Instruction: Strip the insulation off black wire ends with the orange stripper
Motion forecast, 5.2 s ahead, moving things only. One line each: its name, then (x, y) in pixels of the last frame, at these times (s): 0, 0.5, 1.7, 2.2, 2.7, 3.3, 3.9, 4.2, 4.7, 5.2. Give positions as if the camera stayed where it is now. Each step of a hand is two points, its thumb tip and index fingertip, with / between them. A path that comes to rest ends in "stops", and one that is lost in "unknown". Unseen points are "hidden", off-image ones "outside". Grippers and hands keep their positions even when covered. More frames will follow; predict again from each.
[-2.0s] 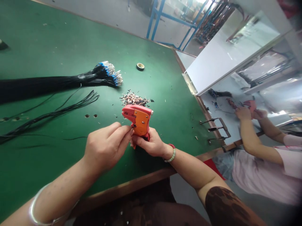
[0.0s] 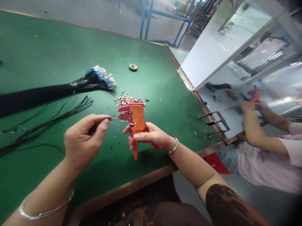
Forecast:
orange and red wire stripper: (137, 121) (135, 124) (139, 123) (139, 121) (149, 111) (137, 124) stops
right hand: (133, 138)/(125, 133) (132, 140)/(125, 138) (128, 134)/(134, 138) (128, 131)/(137, 134) (141, 122)/(137, 120) (131, 144)/(127, 138) (131, 145)/(126, 139) (131, 145)/(126, 139) (129, 141)/(130, 142) (125, 139)/(134, 143)

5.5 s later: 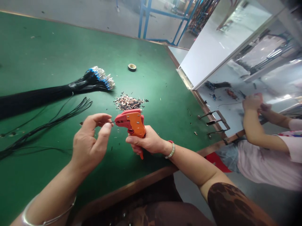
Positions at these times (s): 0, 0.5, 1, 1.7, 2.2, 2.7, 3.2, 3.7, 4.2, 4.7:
orange and red wire stripper: (136, 124) (137, 121) (148, 114) (150, 112) (147, 114) (147, 115) (146, 115) (145, 115) (146, 114) (136, 119)
single thin black wire: (112, 122) (114, 121) (126, 130) (128, 131) (126, 129) (130, 132) (126, 128) (127, 130) (128, 130) (115, 122)
left hand: (109, 124)/(110, 118) (111, 124)/(112, 125) (124, 131)/(124, 134) (124, 133)/(125, 135) (124, 132)/(124, 135) (127, 134)/(128, 136) (123, 130)/(123, 132) (123, 131)/(123, 132) (125, 131)/(125, 133) (113, 125)/(113, 124)
right hand: (125, 142)/(132, 141) (128, 139)/(129, 136) (130, 132)/(135, 122) (134, 124)/(139, 120) (131, 131)/(134, 124) (131, 130)/(134, 127) (130, 130)/(134, 128) (129, 132)/(133, 129) (130, 129)/(133, 127) (134, 136)/(132, 129)

